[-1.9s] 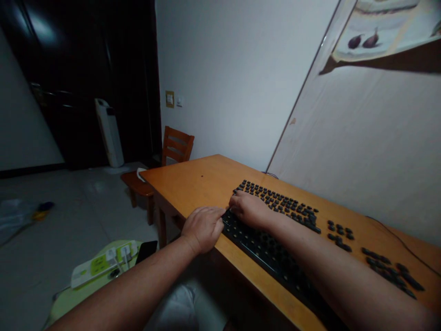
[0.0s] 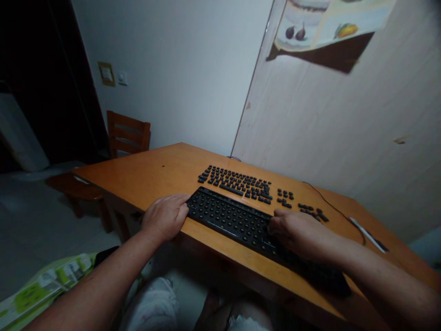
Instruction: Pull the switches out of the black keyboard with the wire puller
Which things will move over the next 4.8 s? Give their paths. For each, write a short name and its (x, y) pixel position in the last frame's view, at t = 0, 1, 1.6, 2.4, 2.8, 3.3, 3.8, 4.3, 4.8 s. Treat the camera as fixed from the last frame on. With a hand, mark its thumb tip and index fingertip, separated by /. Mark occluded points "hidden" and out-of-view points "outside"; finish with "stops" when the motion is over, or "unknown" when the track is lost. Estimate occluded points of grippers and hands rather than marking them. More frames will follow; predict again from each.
black keyboard base: (248, 228) (236, 223) (225, 224) (233, 226) (245, 224) stops
crumpled white wipe: hidden (219, 214) (193, 201) (216, 221) (248, 235) (271, 243) (261, 226) (264, 223) (271, 247)
right hand: (281, 233)/(280, 238) (226, 217)/(225, 218) (196, 202)/(194, 202) (225, 223)/(220, 224) (260, 240)/(257, 243) (280, 247)/(273, 250) (267, 229)/(260, 227) (269, 230)/(261, 229) (276, 252)/(267, 253)

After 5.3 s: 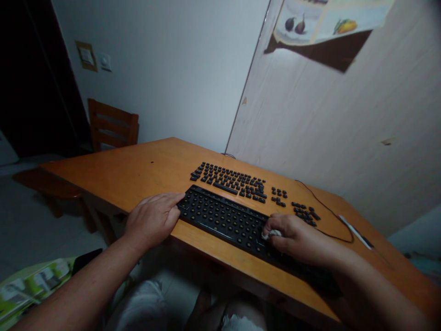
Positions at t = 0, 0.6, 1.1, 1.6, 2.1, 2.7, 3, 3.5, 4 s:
black keyboard base: (240, 227) (241, 226) (241, 226) (240, 225) (241, 227) (235, 226) (230, 224) (223, 223) (220, 225)
crumpled white wipe: (271, 233) (277, 248) (280, 247) (286, 240) (281, 222) (247, 203) (224, 194) (193, 186) (189, 192)
left hand: (176, 208)/(183, 196) (176, 208)/(183, 196) (176, 208)/(183, 196) (176, 208)/(183, 195) (176, 208)/(184, 196) (176, 210)/(185, 198) (176, 210)/(185, 198) (176, 210)/(181, 199) (173, 211)/(178, 207)
right hand: (274, 237)/(265, 236) (287, 255)/(276, 256) (286, 255)/(274, 256) (292, 251)/(280, 251) (283, 225)/(278, 224) (247, 208)/(244, 209) (224, 198)/(222, 199) (192, 189)/(192, 191) (190, 196)/(188, 198)

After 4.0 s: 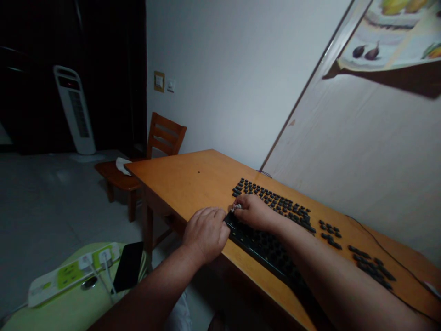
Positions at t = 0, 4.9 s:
black keyboard base: (272, 253) (295, 264)
left hand: (223, 225)/(225, 221) (225, 173)/(222, 178)
right hand: (237, 212)/(234, 214) outside

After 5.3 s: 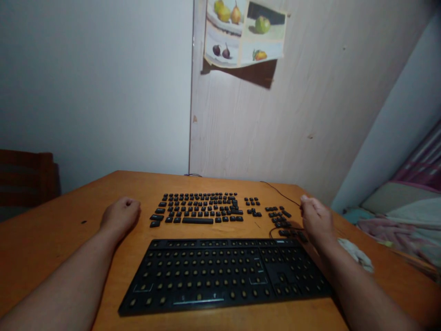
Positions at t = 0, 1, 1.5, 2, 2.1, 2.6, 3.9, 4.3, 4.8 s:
left hand: (138, 205)/(137, 212) (138, 206)/(137, 212) (137, 207)/(137, 212) (139, 197)/(138, 200) (143, 193)/(142, 196) (234, 203)/(229, 198) (280, 308)/(266, 240) (280, 306)/(265, 239) (278, 305)/(264, 239)
right hand: (305, 197)/(303, 209) (301, 203)/(298, 213) (301, 203)/(297, 213) (312, 200)/(305, 208) (318, 198)/(309, 204) (308, 224)/(306, 227) (303, 231)/(301, 230) (310, 229)/(304, 230) (302, 229)/(305, 233)

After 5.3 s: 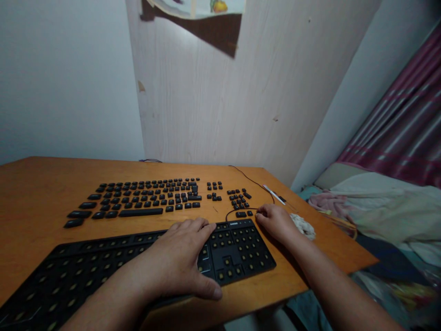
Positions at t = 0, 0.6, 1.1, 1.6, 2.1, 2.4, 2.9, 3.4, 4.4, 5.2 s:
black keyboard base: (165, 263) (163, 264) (161, 264) (161, 264) (160, 265) (161, 265) (160, 265) (163, 263) (148, 255) (146, 250)
black keycap: (258, 213) (265, 223) (271, 239) (268, 251) (269, 252) (270, 253) (269, 254) (265, 257) (247, 245) (248, 244)
left hand: (216, 297)/(215, 227) (217, 296)/(217, 230) (218, 296)/(217, 230) (218, 297)/(218, 231) (218, 294)/(218, 231) (218, 294)/(217, 230) (216, 304)/(217, 229) (215, 306)/(217, 232) (191, 290)/(201, 224) (190, 281)/(200, 221)
right hand: (259, 215)/(257, 216) (267, 223)/(264, 224) (275, 242)/(270, 233) (271, 259)/(265, 253) (275, 261)/(266, 250) (275, 265)/(268, 249) (275, 269)/(267, 250) (270, 272)/(265, 252) (248, 259)/(246, 242) (253, 254)/(246, 240)

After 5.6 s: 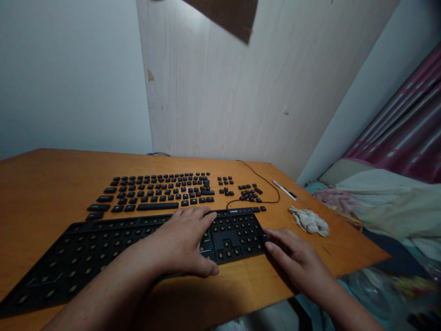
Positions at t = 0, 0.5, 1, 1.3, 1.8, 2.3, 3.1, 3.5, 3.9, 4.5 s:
right hand: (272, 247)/(263, 233) (271, 246)/(263, 235) (268, 246)/(264, 242) (268, 245)/(264, 241) (268, 245)/(265, 246) (280, 250)/(268, 245) (281, 251)/(265, 247) (278, 232)/(270, 228) (271, 195)/(271, 199) (263, 208)/(258, 207)

